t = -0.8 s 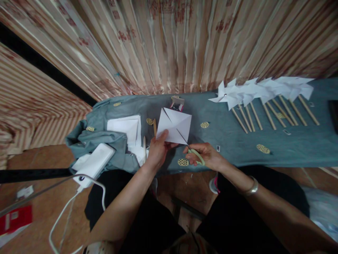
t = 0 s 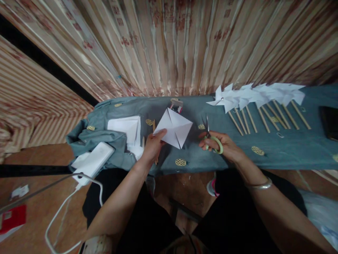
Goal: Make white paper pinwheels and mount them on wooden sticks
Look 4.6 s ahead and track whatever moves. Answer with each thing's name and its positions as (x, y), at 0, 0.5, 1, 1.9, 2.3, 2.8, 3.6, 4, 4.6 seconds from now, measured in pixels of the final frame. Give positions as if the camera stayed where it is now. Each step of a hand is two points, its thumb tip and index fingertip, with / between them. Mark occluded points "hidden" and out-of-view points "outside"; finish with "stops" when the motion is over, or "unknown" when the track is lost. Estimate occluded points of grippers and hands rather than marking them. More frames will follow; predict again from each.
white paper square with diagonal slits: (173, 128) (187, 148) (183, 132) (163, 123) (165, 125) (165, 125) (168, 125) (169, 125) (170, 126)
green-handled scissors: (209, 136) (205, 135) (204, 127) (181, 153) stops
left hand: (168, 130)/(168, 130) (183, 145)/(181, 146) (185, 140)/(184, 139) (169, 129)/(168, 128) (171, 131)/(169, 130) (171, 131)/(169, 132) (173, 133)/(169, 133) (173, 134)/(169, 133) (174, 135)/(172, 134)
right hand: (202, 142)/(200, 140) (197, 145)/(197, 138) (192, 134)/(196, 130) (177, 159)/(174, 159) (177, 157)/(175, 160) (176, 158)/(175, 159) (176, 158)/(176, 159) stops

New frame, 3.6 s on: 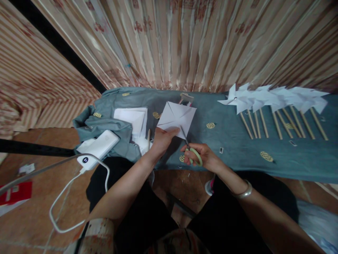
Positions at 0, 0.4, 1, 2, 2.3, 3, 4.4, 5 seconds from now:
white paper square with diagonal slits: (176, 119) (178, 119) (179, 120) (179, 121) (179, 121) (179, 120) (197, 139) (197, 139)
green-handled scissors: (189, 147) (189, 147) (190, 146) (189, 147) (189, 147) (190, 147) (225, 129) (225, 131)
left hand: (181, 128)/(177, 128) (181, 129)/(177, 127) (182, 130)/(179, 129) (182, 131)/(180, 128) (183, 131)/(180, 130) (183, 131)/(180, 127) (182, 134)/(181, 135) (177, 131)/(177, 125)
right hand: (183, 153)/(181, 155) (182, 153)/(183, 154) (183, 153)/(184, 154) (183, 152)/(184, 153) (182, 152)/(184, 153) (182, 154)/(183, 154) (229, 135)/(233, 135) (220, 134)/(217, 128)

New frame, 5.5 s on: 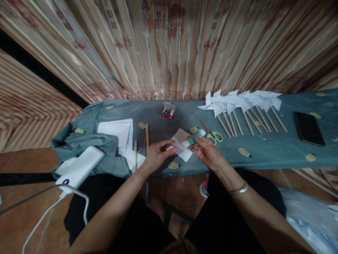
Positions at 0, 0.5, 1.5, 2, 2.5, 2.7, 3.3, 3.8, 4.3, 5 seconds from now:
green and white glue stick: (194, 138) (197, 130) (189, 135) (187, 135) (186, 137) (186, 137) (187, 138) (189, 137) (189, 136) (187, 135)
white glue stick cap: (170, 147) (166, 143) (159, 138) stops
left hand: (176, 148)/(176, 143) (164, 140)/(168, 132) (183, 162)/(184, 152) stops
right hand: (193, 137)/(191, 140) (191, 135)/(193, 135) (185, 142)/(187, 138) (183, 142)/(184, 138) (182, 143)/(183, 139) (182, 144)/(183, 139) (183, 144)/(184, 139) (184, 144)/(186, 139) (184, 142)/(186, 138) (182, 142)/(184, 138)

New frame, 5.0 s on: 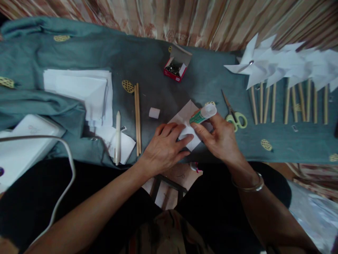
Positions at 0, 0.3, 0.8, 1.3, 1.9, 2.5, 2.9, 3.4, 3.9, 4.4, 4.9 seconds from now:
green and white glue stick: (203, 115) (201, 118) (223, 110) (222, 108) (197, 114) (193, 115) (188, 118) (168, 102) (165, 101) stops
white glue stick cap: (154, 113) (154, 113) (154, 113) (156, 113) (165, 118) (166, 120) (168, 122) (152, 111) (150, 109) stops
left hand: (187, 153)/(192, 138) (188, 153)/(193, 137) (189, 154)/(192, 137) (159, 123)/(164, 105) (169, 125)/(169, 113) (171, 127)/(170, 113) (171, 129)/(172, 115) (161, 114)/(159, 108) (176, 137)/(181, 130) (183, 143)/(185, 140) (186, 152)/(189, 149)
right hand: (192, 124)/(195, 118) (192, 127)/(194, 121) (208, 119)/(210, 114) (218, 112)/(216, 109) (203, 116)/(203, 112) (199, 118)/(198, 115) (193, 121)/(192, 117) (199, 120)/(196, 111) (212, 139)/(203, 132) (203, 151)/(197, 140) (198, 150)/(196, 151)

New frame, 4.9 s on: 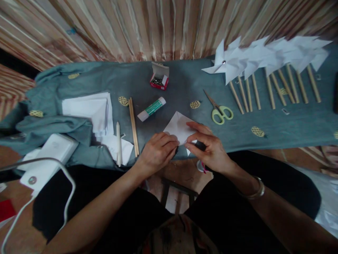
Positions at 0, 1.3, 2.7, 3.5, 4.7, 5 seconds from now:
white paper square with diagonal slits: (181, 130) (181, 130) (184, 131) (180, 130) (174, 136) (173, 136)
left hand: (177, 148)/(180, 145) (177, 146)/(185, 144) (173, 143)/(178, 140) (178, 148)/(179, 146) (174, 157)/(179, 154) (175, 157)/(179, 154)
right hand: (187, 145)/(186, 146) (188, 140)/(186, 142) (200, 134)/(194, 123) (197, 147)/(189, 136) (181, 145)/(180, 142) (180, 145)/(181, 145)

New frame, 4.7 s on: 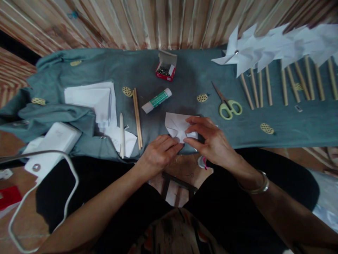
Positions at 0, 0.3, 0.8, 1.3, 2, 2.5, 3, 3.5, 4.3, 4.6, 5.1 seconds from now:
left hand: (178, 150)/(184, 147) (179, 150)/(183, 147) (180, 150)/(185, 147) (181, 149)/(185, 148) (181, 149)/(185, 148) (180, 149)/(182, 145) (180, 149)/(182, 145) (174, 138)/(178, 134) (181, 147)/(181, 145) (182, 151)/(182, 148) (183, 153)/(188, 147)
right hand: (186, 138)/(186, 135) (185, 139)/(186, 139) (187, 140)/(184, 139) (187, 140)/(184, 138) (188, 140)/(177, 138) (191, 141)/(178, 135) (193, 135)/(182, 123) (201, 131)/(197, 131) (201, 140)/(192, 134) (195, 140)/(193, 140) (192, 136)/(190, 140)

